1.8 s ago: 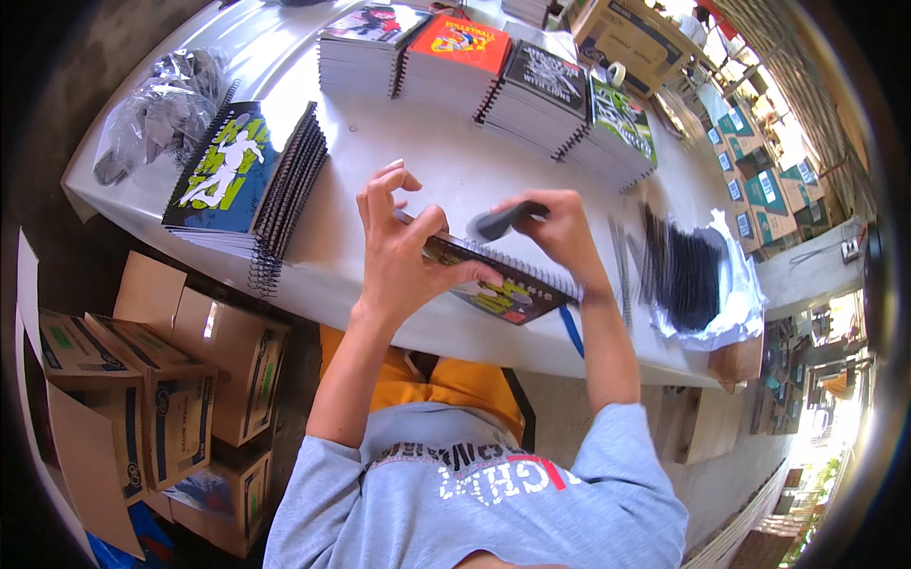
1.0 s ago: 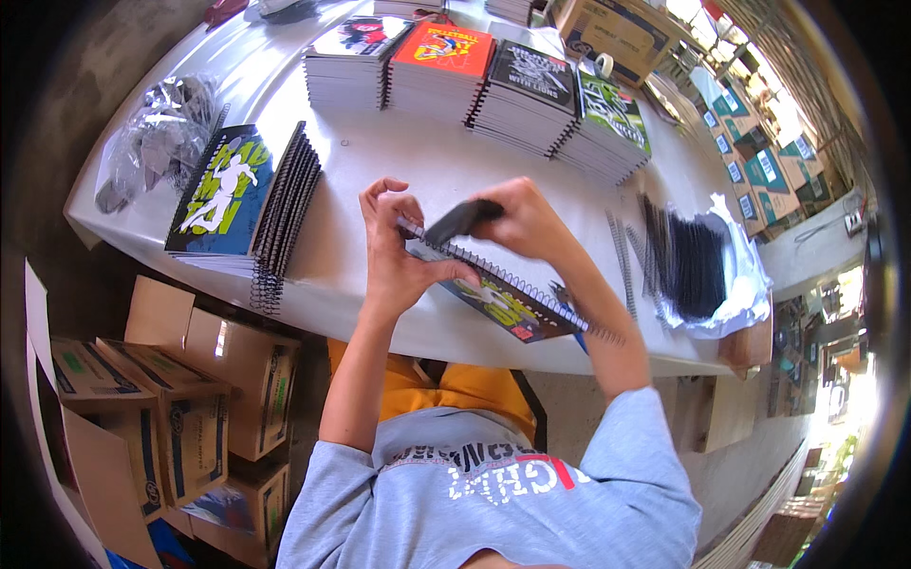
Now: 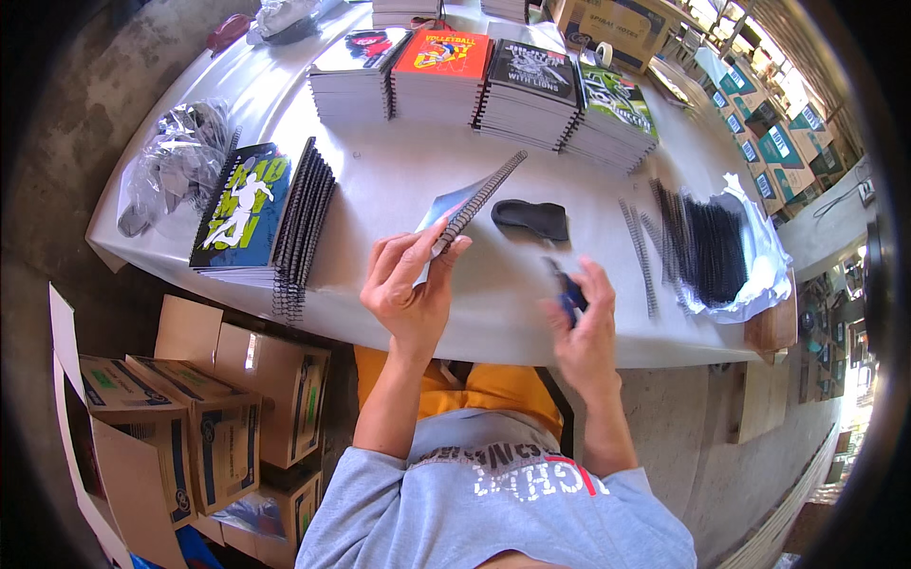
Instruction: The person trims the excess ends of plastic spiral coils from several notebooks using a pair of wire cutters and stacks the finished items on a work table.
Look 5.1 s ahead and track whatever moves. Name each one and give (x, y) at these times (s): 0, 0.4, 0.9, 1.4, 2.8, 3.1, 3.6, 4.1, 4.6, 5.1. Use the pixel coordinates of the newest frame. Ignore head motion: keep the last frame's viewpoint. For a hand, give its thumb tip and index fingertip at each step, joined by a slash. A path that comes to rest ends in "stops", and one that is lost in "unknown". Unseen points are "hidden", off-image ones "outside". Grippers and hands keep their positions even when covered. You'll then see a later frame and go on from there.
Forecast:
blue-handled wire cutters: (568, 292) (503, 286) (505, 291) (578, 279) hidden (595, 294) stops
badminton spiral notebook: (458, 213) (476, 212) (471, 209) (458, 217) (257, 209) (273, 206) (259, 209) (277, 204) (300, 242) (281, 246)
stack of badminton spiral notebooks: (262, 218) (262, 218) (262, 218) (262, 218) (262, 218) (278, 226) (267, 227) (286, 225) (312, 261) (300, 265)
left hand: (457, 239)/(440, 218) (461, 249)/(447, 230) (466, 253)/(457, 232) (406, 228)/(361, 202) (204, 261)/(196, 254) (207, 239)/(205, 233) (190, 263)/(204, 239) (210, 287)/(228, 254) (218, 311)/(238, 267) (201, 313)/(236, 254)
right hand: (542, 307)/(564, 271) (495, 299)/(504, 264) (493, 311)/(500, 278) (566, 294)/(584, 271) (247, 143)/(236, 120) (342, 114)/(326, 124) (317, 114)/(308, 136) (359, 182)/(347, 152) (387, 232)/(383, 193) (306, 332)/(289, 283)

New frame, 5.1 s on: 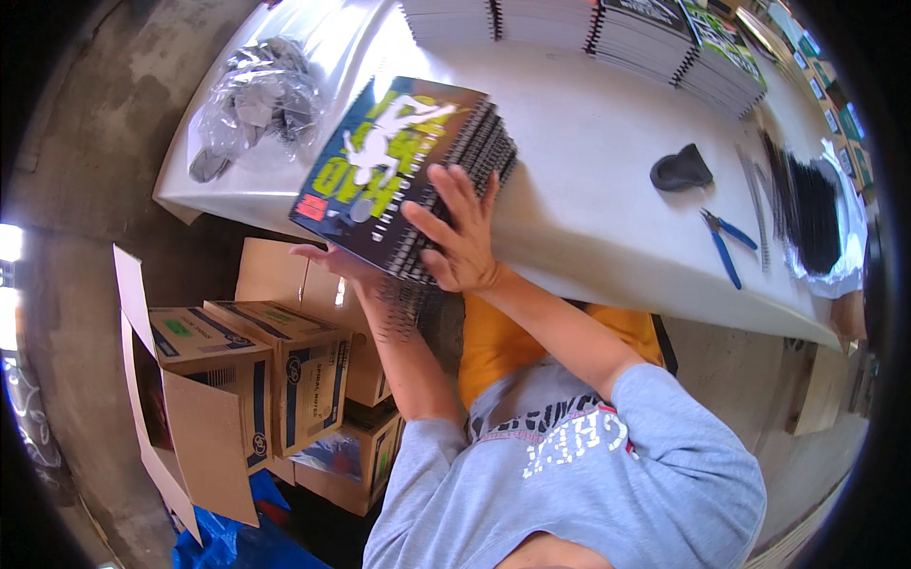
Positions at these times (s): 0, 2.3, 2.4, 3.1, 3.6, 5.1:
blue-handled wire cutters: (723, 238) (474, 285) (474, 284) (476, 277) (474, 279) (467, 274)
badminton spiral notebook: (390, 168) (380, 145) stops
left hand: (292, 249)/(331, 183) (424, 292)/(426, 285) (424, 292)/(426, 284) (427, 295)/(426, 286) (427, 294)/(425, 285) (421, 295)/(411, 284)
right hand: (426, 259)/(406, 205) (498, 294)/(484, 260) (495, 295)/(482, 262) (496, 284)/(482, 254) (494, 291)/(483, 267) (484, 285)/(469, 255)

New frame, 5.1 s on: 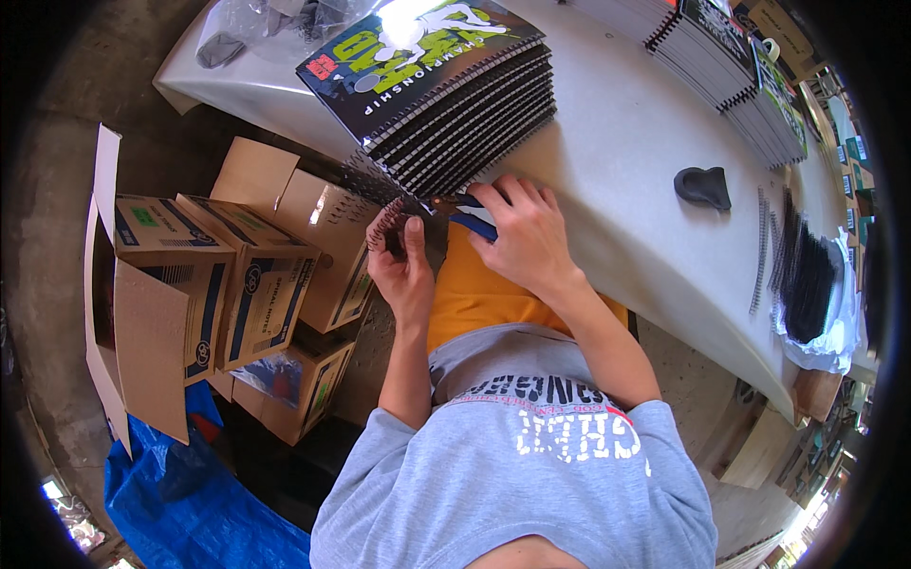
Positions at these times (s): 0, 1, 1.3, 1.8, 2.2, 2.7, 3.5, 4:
blue-handled wire cutters: (468, 212) (458, 209) (461, 207) (459, 201) (465, 205) (459, 191) (466, 185) (445, 186)
bunch of black coil offcuts: (387, 226) (372, 221) (376, 222) (374, 221) (372, 219) (367, 217) (358, 217) (365, 224)
left hand: (414, 221)/(404, 207) (387, 210)/(388, 199) (400, 207)/(396, 201) (399, 206)/(392, 197) (397, 203)/(389, 195) (392, 197)/(385, 185) (374, 207)/(371, 192) (336, 213)/(367, 183)
right hand: (482, 229)/(475, 193) (476, 222)/(470, 183) (484, 225)/(474, 191) (472, 218)/(468, 176) (477, 226)/(477, 189) (475, 211)/(473, 163) (485, 202)/(481, 156) (463, 208)/(463, 161)

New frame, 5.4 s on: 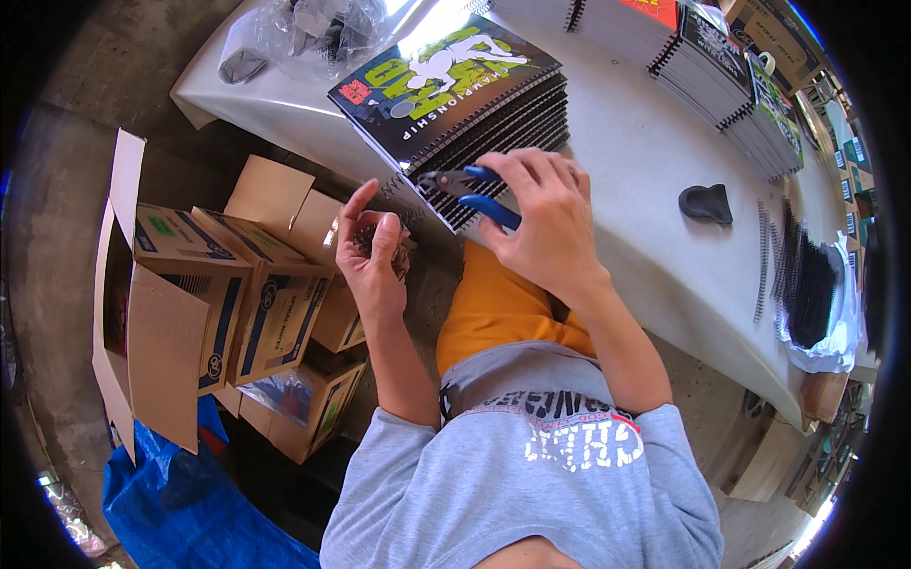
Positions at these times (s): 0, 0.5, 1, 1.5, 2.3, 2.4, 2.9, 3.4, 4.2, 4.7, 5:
blue-handled wire cutters: (470, 189) (457, 189) (615, 178) (612, 219) (512, 220) (510, 219) (471, 203) (473, 217) (471, 231) (475, 222) (479, 231)
bunch of black coil offcuts: (380, 242) (380, 222) (291, 146) (330, 25) hidden hidden hidden hidden hidden hidden hidden
left hand: (391, 210)/(373, 186) (400, 189)/(397, 177) (284, 122)/(289, 115) (348, 24)/(342, 16) (449, 190)/(431, 147) (451, 199)/(430, 150) (456, 216)/(434, 138) (445, 219)/(428, 136) (445, 225)/(423, 135) stops
right hand: (485, 212)/(489, 163) (477, 212)/(476, 168) (609, 193)/(615, 164) (610, 236)/(618, 194) (510, 246)/(501, 200) (506, 244)/(496, 198) (471, 225)/(454, 186) (466, 236)/(458, 192) (461, 246)/(455, 236) (471, 238)/(484, 206) (468, 239)/(475, 216)

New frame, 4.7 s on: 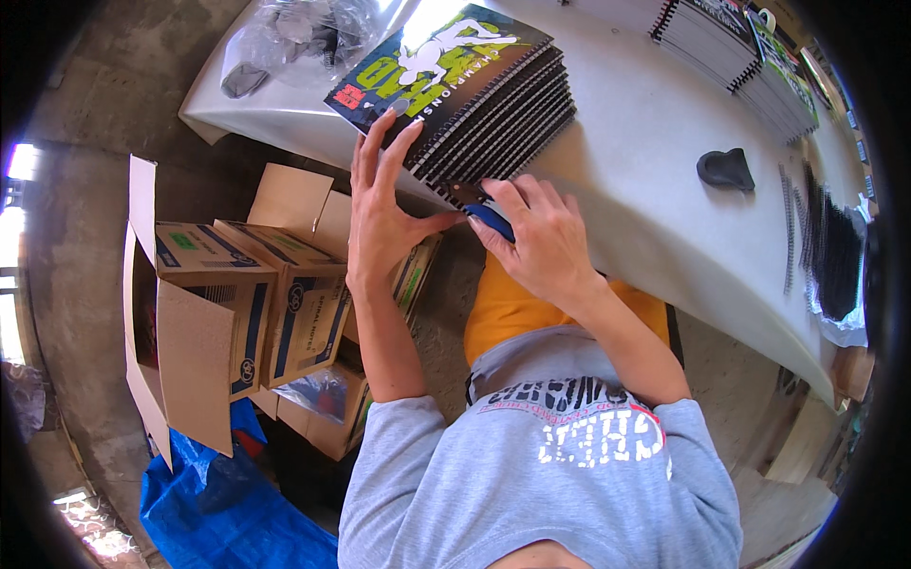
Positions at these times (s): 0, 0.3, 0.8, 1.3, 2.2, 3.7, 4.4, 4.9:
blue-handled wire cutters: (484, 208) (489, 216) (485, 215) (494, 215) (497, 218) (506, 226) (508, 234) (505, 258)
right hand: (481, 224)/(491, 191) (478, 225)/(484, 201) (482, 228)/(491, 194) (493, 232)/(506, 194) (496, 232)/(505, 192) (503, 235)/(515, 202) (502, 247)/(518, 216) (488, 250)/(486, 252)

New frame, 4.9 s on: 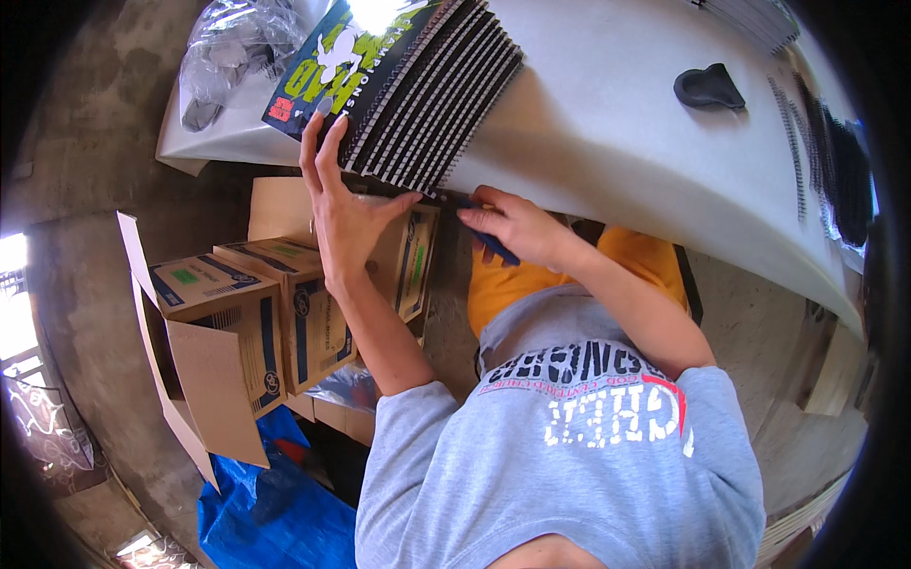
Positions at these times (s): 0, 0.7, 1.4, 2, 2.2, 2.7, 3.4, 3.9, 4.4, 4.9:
blue-handled wire cutters: (483, 228) (484, 209) (767, 148) (777, 165) stops
badminton spiral notebook: (346, 57) (346, 57) (356, 73) (397, 101) (407, 97) (433, 91) (465, 51) (433, 56) (407, 71) (383, 62)
stack of badminton spiral notebooks: (396, 92) (396, 92) (395, 93) (410, 120) (420, 111) (439, 114) (470, 87) (447, 91) (415, 100) (410, 88)
left hand: (410, 195)/(344, 117) (418, 201)/(339, 113) (257, 71)/(339, 46) (345, 154)/(385, 124) (353, 158)/(377, 129) (407, 132)/(404, 166) (410, 152)/(376, 128) (426, 174)/(395, 149) (395, 205)/(385, 204) (429, 184)/(417, 185)
right hand: (460, 224)/(464, 224) (479, 224)/(484, 214) (744, 132)/(773, 117) (433, 27)/(400, 60) (438, 21)/(410, 34) (441, 8)/(434, 28) (621, 76)/(568, 25) (542, 146)/(535, 109) (526, 146)/(530, 81) (524, 68)/(495, 37)

